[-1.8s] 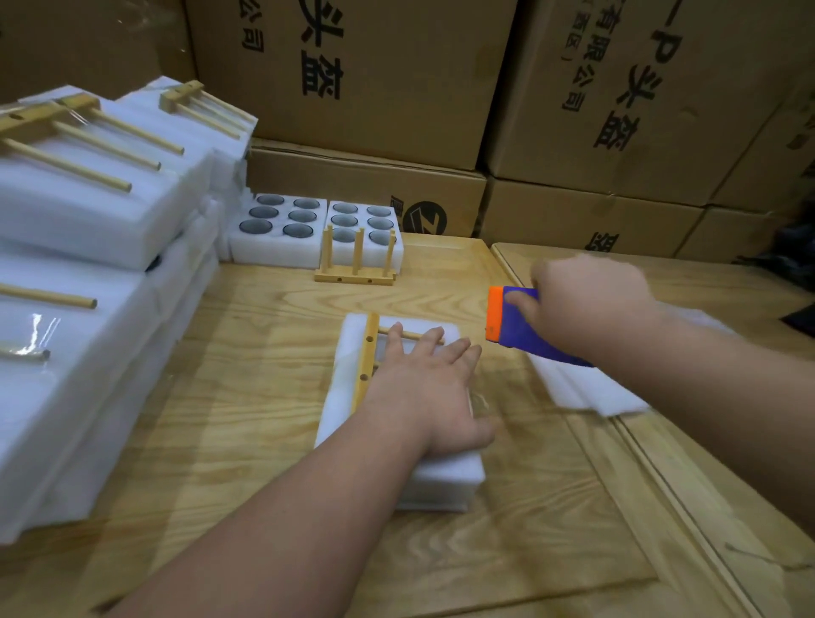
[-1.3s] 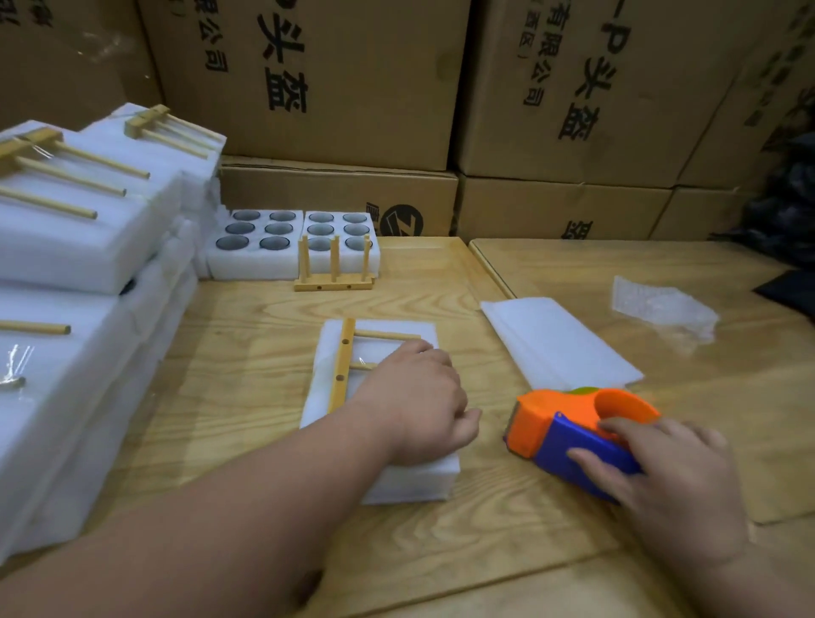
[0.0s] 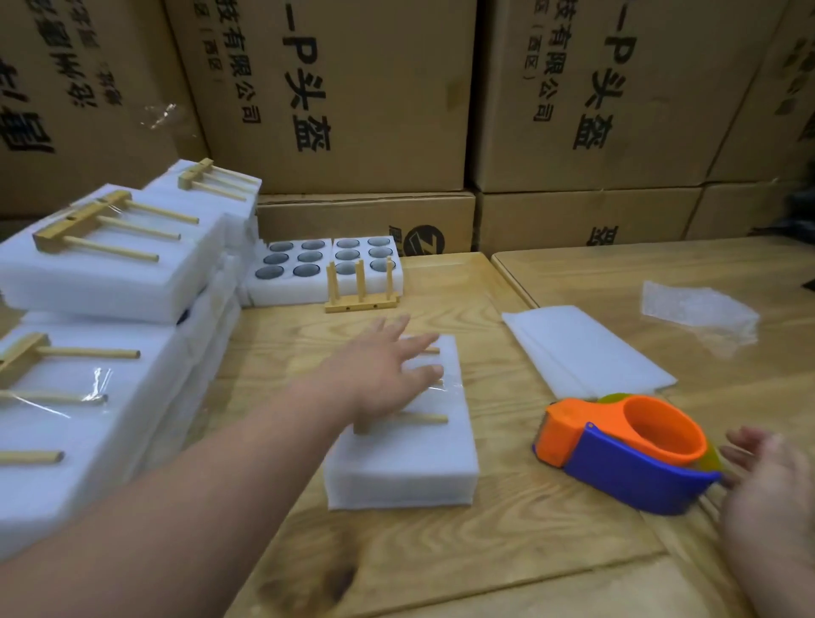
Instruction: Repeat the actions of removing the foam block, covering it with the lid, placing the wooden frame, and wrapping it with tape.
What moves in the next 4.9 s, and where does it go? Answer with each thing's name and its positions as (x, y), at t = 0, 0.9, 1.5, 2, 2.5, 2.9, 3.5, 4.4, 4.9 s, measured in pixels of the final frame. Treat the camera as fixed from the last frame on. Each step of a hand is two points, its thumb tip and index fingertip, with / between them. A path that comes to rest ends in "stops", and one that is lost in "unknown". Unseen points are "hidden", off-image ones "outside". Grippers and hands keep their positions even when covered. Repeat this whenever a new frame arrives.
taped foam package with wooden frame: (401, 420) (407, 417) (363, 413) (76, 362) (41, 374) (51, 376) (62, 356) stops
wooden frame with three pegs: (360, 297) (360, 297) (360, 297) (360, 297) (360, 297) (360, 297) (360, 297) (341, 298) (300, 305)
left hand: (437, 367)/(435, 331) (347, 409)/(358, 409) (258, 444)/(258, 383) outside outside outside (349, 434)/(330, 388) (381, 384)/(357, 344) (383, 382)/(356, 341)
right hand: (771, 443)/(725, 428) (499, 408)/(491, 396) (418, 424)/(405, 408) (82, 403)/(33, 366) outside/(4, 362) (41, 409)/(85, 365) (373, 420)/(390, 384) (364, 309)/(375, 303) (385, 288)/(412, 265)

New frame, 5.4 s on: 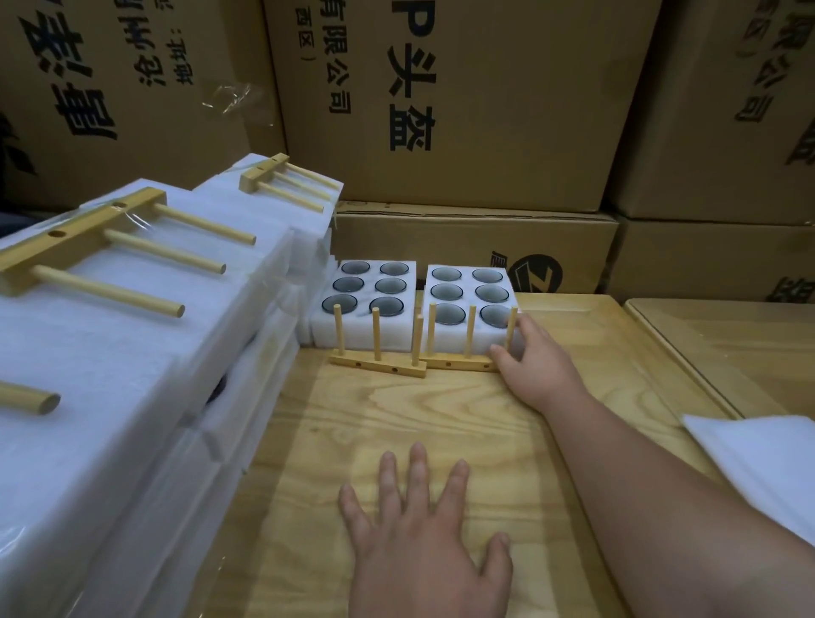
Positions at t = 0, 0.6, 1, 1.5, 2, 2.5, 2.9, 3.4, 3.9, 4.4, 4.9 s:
white foam block holding six cups: (471, 303) (521, 387) (541, 457) (591, 559) outside outside outside outside outside outside outside
wooden frame with three pegs: (467, 354) (505, 454) (524, 542) (474, 602) (363, 531) (306, 534) (313, 569) stops
left hand: (511, 539)/(474, 445) (492, 510)/(400, 424) (458, 514)/(448, 499) (399, 567)/(398, 573) (316, 557)/(322, 552) (345, 584)/(326, 596) outside outside outside outside/(456, 582) outside/(454, 580)
right hand: (492, 347)/(504, 320) (541, 450)/(557, 412) (566, 535)/(580, 475) outside/(602, 547) outside outside outside outside outside outside outside

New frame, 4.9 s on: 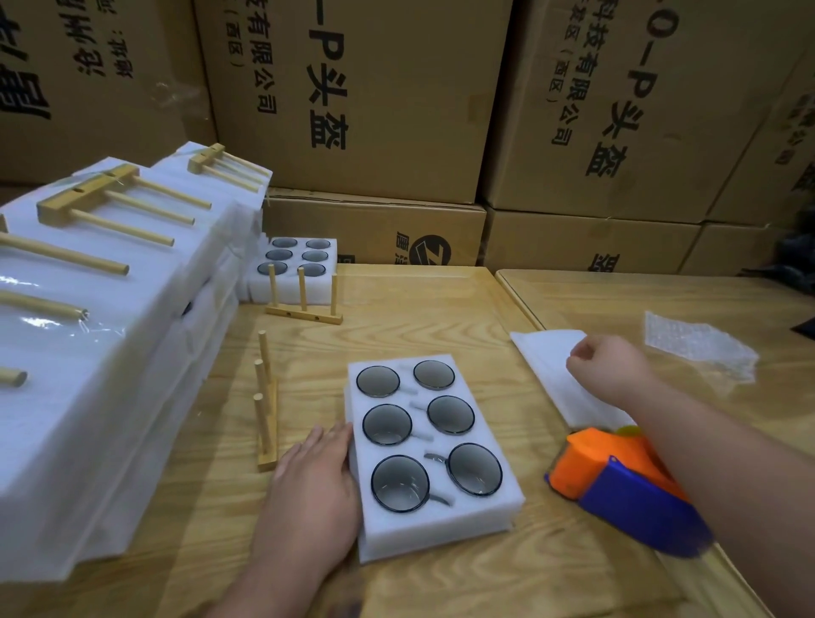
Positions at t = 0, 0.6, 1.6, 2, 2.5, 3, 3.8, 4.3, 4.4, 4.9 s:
white foam block holding six cups: (428, 450) (428, 450) (428, 450) (428, 450) (428, 450) (432, 514) (418, 516) (416, 519) (417, 520) (416, 513)
thin white foam lid sheet: (576, 372) (575, 365) (456, 323) (452, 394) (436, 426) (428, 441) (417, 443) (414, 444) (416, 445) (414, 438)
left hand: (345, 453)/(355, 413) (343, 451)/(355, 415) (339, 456)/(353, 416) (339, 457)/(353, 418) (335, 439)/(339, 397) (342, 444)/(353, 398) (333, 449)/(354, 401) (335, 444)/(353, 413) (339, 443)/(356, 415) (334, 442)/(349, 423)
right hand: (574, 362)/(571, 362) (569, 373)/(594, 381) (532, 323)/(511, 305) (509, 360)/(489, 363) (482, 419)/(472, 386) (501, 414)/(471, 386) (477, 445)/(463, 403) (475, 434)/(464, 412) (476, 437)/(465, 413) (470, 424)/(463, 408)

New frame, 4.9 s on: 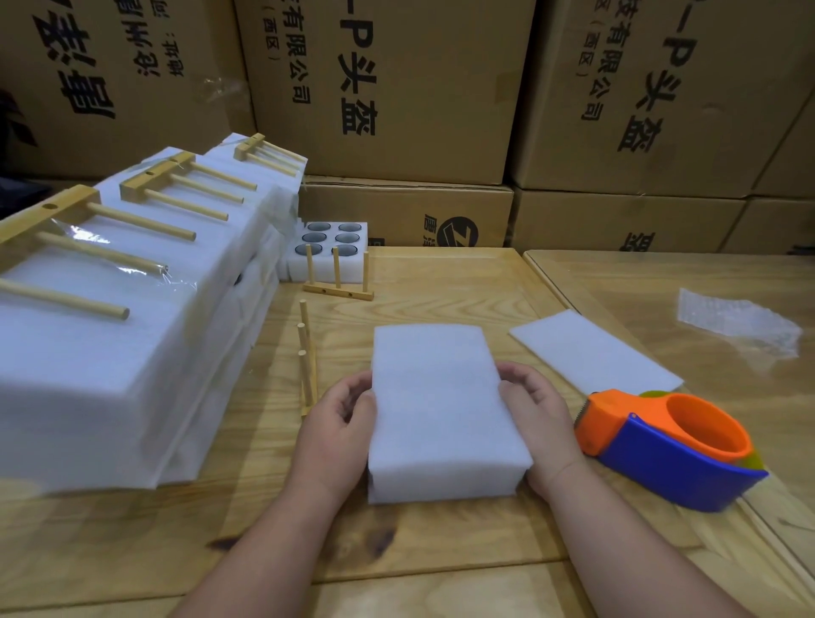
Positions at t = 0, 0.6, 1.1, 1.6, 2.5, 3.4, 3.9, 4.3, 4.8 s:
orange and blue tape dispenser: (672, 447) (672, 447) (672, 447) (672, 447) (672, 447) (672, 447) (672, 447) (672, 447) (650, 443)
wooden frame with three pegs: (308, 367) (308, 367) (322, 378) (411, 332) (452, 367) stops
left hand: (369, 397)/(382, 380) (291, 386)/(271, 366) (316, 369)/(315, 363) (407, 321)/(409, 324) (414, 310)/(411, 271) (382, 396)/(372, 360) (354, 389)/(367, 367) (341, 450)/(349, 409) (349, 456)/(349, 419)
right hand: (495, 386)/(487, 370) (515, 386)/(499, 372) (514, 386)/(495, 375) (514, 379)/(492, 376) (495, 382)/(494, 370) (505, 381)/(491, 368) (522, 399)/(506, 390) (574, 480)/(565, 474) (643, 434)/(702, 459)

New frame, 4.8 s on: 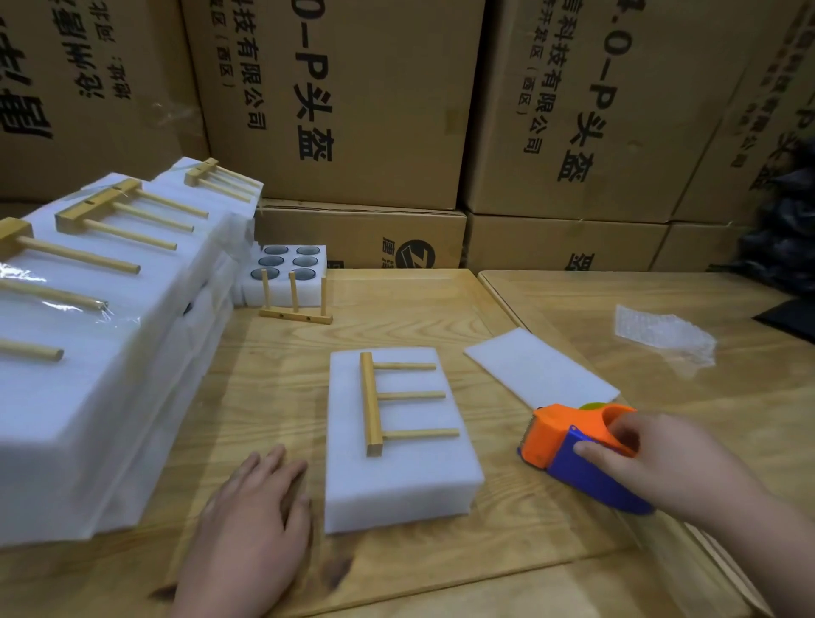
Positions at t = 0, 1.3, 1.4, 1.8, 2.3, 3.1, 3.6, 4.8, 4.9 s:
orange and blue tape dispenser: (588, 452) (553, 489) (534, 492) (527, 498) (541, 484) (506, 507) (480, 516) (481, 394) (476, 389)
left hand: (305, 485)/(306, 447) outside/(456, 451) outside/(452, 428) outside/(450, 431) (501, 512)/(476, 338) (511, 492)/(525, 425) (476, 431)/(485, 431) (356, 274)/(381, 272) (352, 268)/(371, 271)
right hand: (581, 445)/(633, 464) (574, 488)/(505, 461) (569, 488)/(493, 461) (570, 461)/(489, 449) outside/(492, 483) outside/(470, 454) outside/(437, 501) (474, 452)/(479, 407) (472, 448)/(481, 405)

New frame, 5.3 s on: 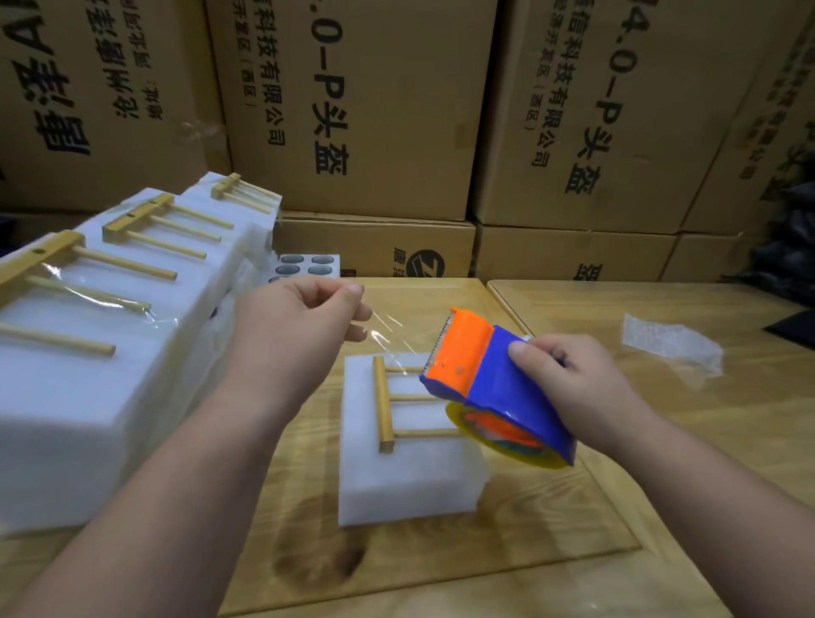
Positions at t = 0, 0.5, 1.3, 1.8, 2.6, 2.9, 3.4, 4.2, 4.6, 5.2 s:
orange and blue tape dispenser: (499, 389) (501, 368) (511, 369) (513, 347) (474, 340) (455, 335) (447, 337) (463, 360) (463, 357) (472, 358)
left hand: (349, 284)/(362, 297) (353, 312)/(357, 324) (365, 280)/(377, 292) (336, 296)/(344, 304) (317, 374)/(324, 383) (316, 399)/(325, 408) (335, 420)/(321, 415) (430, 402)/(397, 352) (400, 404)/(402, 351) (400, 400)/(395, 352)
right hand: (513, 351)/(522, 384) (482, 322)/(513, 360) (518, 337)/(540, 367) (504, 314)/(538, 342) (423, 308)/(465, 322) (393, 311)/(442, 317) (386, 324)/(432, 322) (405, 334)/(447, 345) (406, 331)/(451, 345) (422, 332)/(458, 344)

